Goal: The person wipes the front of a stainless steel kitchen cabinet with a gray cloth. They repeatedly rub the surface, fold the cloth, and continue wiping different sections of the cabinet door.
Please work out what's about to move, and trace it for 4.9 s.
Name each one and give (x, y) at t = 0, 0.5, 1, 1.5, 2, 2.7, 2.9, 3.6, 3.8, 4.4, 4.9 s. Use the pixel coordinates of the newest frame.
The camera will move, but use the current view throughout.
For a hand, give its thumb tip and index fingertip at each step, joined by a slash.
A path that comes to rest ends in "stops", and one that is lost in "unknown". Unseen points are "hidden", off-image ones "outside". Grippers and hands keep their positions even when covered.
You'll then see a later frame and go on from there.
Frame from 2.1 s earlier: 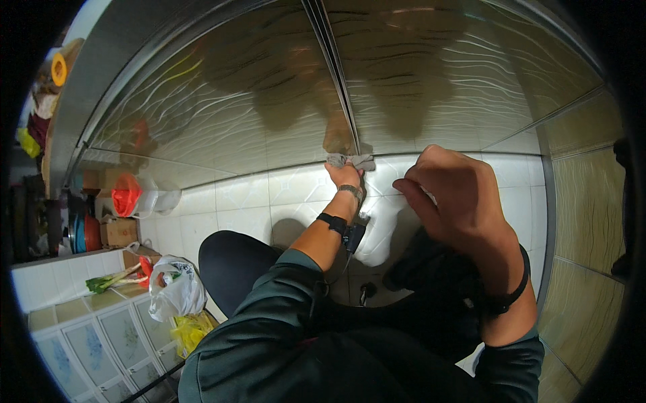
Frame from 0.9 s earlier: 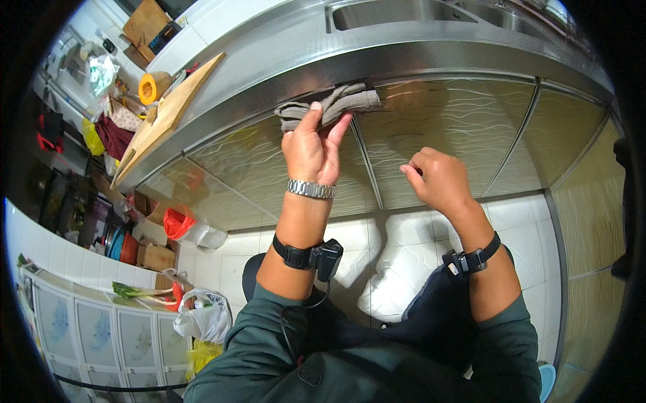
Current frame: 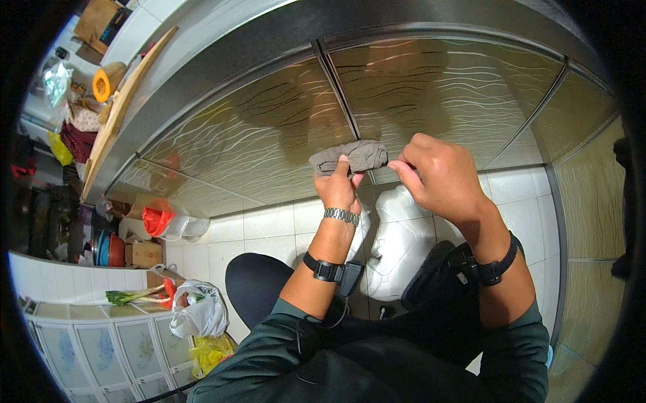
gray cleaning cloth: (348, 157) (354, 183) (360, 199) (347, 190) (302, 131) (282, 128) (293, 140) (323, 179) (325, 182) (333, 200) (327, 204)
left hand: (344, 156)/(338, 152) (350, 181)/(343, 180) (357, 197)/(351, 200) (340, 186)/(340, 185) (288, 130)/(293, 128) (270, 125)/(272, 124) (284, 139)/(281, 136) (317, 177)/(309, 178) (318, 179)/(310, 182) (327, 197)/(325, 202) (320, 204)/(322, 204)
right hand: (396, 167)/(410, 169) (393, 170)/(410, 172) (398, 174)/(413, 178) (387, 172)/(401, 172) (372, 172)/(386, 171) (376, 175)/(387, 173) (374, 178)/(384, 176) (367, 184)/(382, 182) (367, 184)/(382, 182) (373, 187)/(386, 184) (374, 190)/(385, 187)

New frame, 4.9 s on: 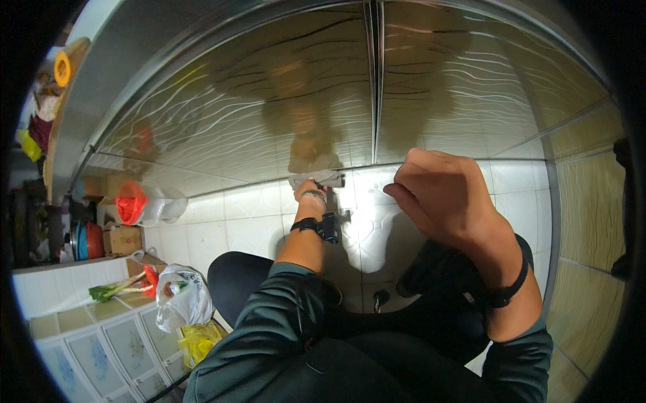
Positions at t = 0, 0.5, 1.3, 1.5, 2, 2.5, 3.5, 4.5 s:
gray cleaning cloth: (316, 179) (290, 163) (173, 105) (221, 129) (270, 164) (282, 178) (270, 170) (207, 146)
left hand: (309, 179)/(311, 179) (275, 158)/(279, 156) (154, 100)/(160, 95) (202, 125)/(205, 123) (254, 164)/(253, 169) (283, 171)/(279, 179) (259, 171)/(265, 170) (188, 147)/(191, 149)
right hand: (397, 190)/(412, 188) (380, 190)/(397, 185) (377, 188)/(391, 185) (371, 191)/(386, 185) (364, 194)/(379, 191) (359, 202)/(374, 198) (369, 203)/(384, 198) (364, 206)/(379, 200)

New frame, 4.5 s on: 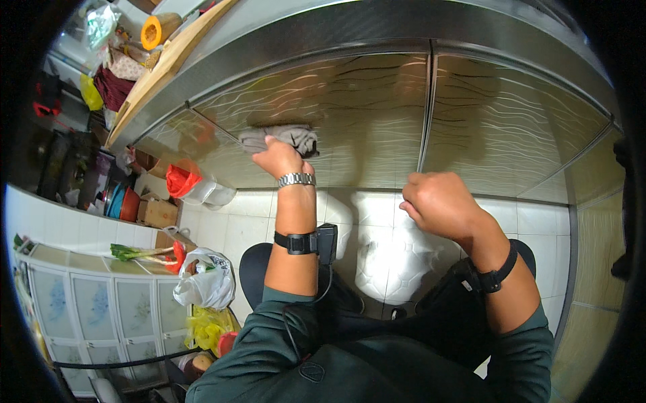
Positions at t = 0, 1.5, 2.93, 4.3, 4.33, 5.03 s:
gray cleaning cloth: (280, 139) (312, 186) (268, 164) (359, 198) (363, 198) (412, 182)
left hand: (265, 135)/(264, 138) (320, 198)/(311, 198) (253, 158)/(251, 163) (346, 191)/(339, 195) (351, 192)/(344, 195) (405, 181)/(410, 179)
right hand: (405, 206)/(417, 204) (406, 207)/(417, 208) (401, 213)/(410, 209) (428, 241)/(431, 234) (430, 242)/(433, 234) (444, 230)/(449, 220)

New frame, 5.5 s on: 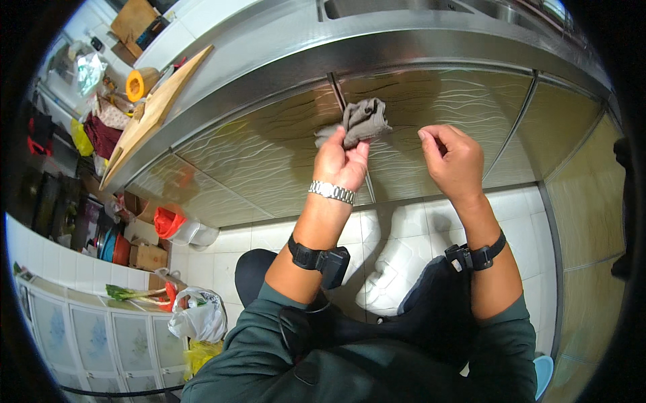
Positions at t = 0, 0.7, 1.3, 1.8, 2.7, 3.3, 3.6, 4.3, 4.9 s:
gray cleaning cloth: (355, 124) (364, 170) (350, 183) (360, 190) (379, 180) (369, 174) (363, 183) (390, 174) (362, 191)
left hand: (337, 127)/(348, 119) (353, 163)/(359, 159) (337, 166)/(344, 162) (330, 170)/(345, 168) (336, 173)/(347, 167) (321, 164)/(333, 155) (311, 161)/(328, 151) (353, 182)/(367, 191) (326, 173)/(362, 165)
right hand: (423, 134)/(424, 135) (353, 193)/(367, 147) (356, 165)/(354, 164) (361, 157)/(354, 167) (397, 138)/(393, 144) (394, 136)/(389, 135) (387, 140)/(378, 150) (378, 155)/(374, 146) (369, 175)/(380, 151)

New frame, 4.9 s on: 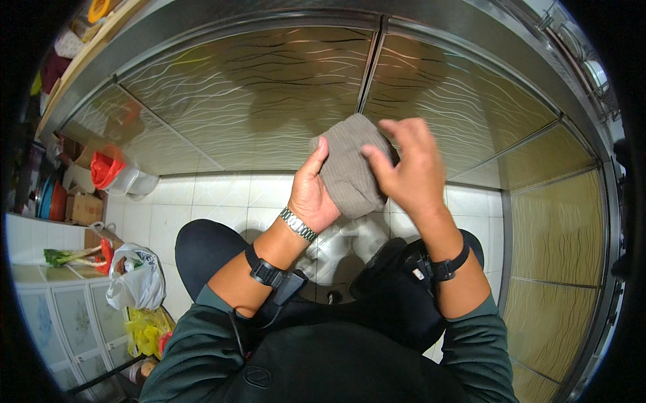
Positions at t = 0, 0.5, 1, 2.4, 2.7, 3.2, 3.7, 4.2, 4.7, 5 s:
gray cleaning cloth: (353, 165) (353, 169) (335, 169) (265, 143) (247, 139) (226, 141) (227, 143) (191, 136) (98, 146) (74, 147)
left hand: (314, 134)/(356, 133) (323, 139)/(354, 142) (304, 132)/(333, 126) (247, 132)/(260, 135) (240, 130)/(243, 128) (218, 132)/(225, 127) (221, 128)/(233, 126) (179, 126)/(187, 122) (88, 143)/(91, 141) (69, 145)/(68, 147)
right hand: (369, 150)/(387, 126) (365, 166)/(368, 137) (358, 170)/(361, 152) (308, 156)/(293, 144) (287, 150)/(281, 144) (248, 167)/(231, 158) (230, 167)/(221, 161) (191, 153)/(167, 142) (201, 161)/(186, 158) (229, 176)/(215, 170)

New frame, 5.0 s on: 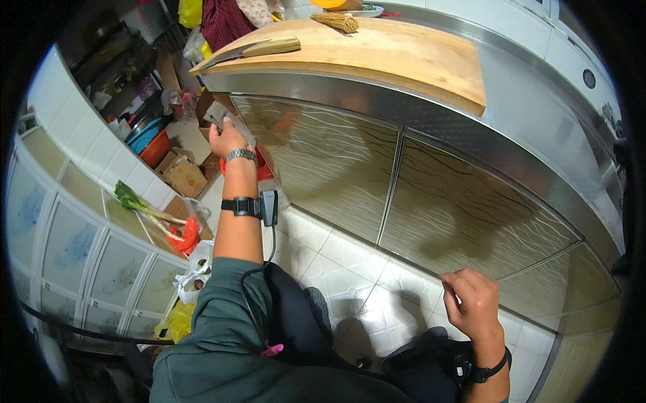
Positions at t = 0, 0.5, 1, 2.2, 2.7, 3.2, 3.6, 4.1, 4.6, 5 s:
gray cleaning cloth: (230, 123) (237, 112) (305, 125) (244, 121) (239, 121) (308, 135) (397, 171) (320, 137) (242, 132) (252, 137)
left hand: (226, 116)/(221, 116) (246, 114)/(234, 110) (313, 129)/(299, 119) (250, 119)/(238, 119) (248, 125)/(235, 119) (312, 144)/(298, 125) (391, 180)/(388, 154) (320, 149)/(307, 128) (248, 138)/(237, 133) (259, 142)/(245, 134)
right hand: (448, 287)/(445, 280) (439, 295)/(435, 284) (434, 300)/(431, 288) (422, 283)/(417, 275) (425, 290)/(422, 281) (422, 294)/(419, 286) (424, 293)/(423, 286) (414, 284)/(411, 280) (416, 289)/(415, 282) (417, 293)/(419, 288)

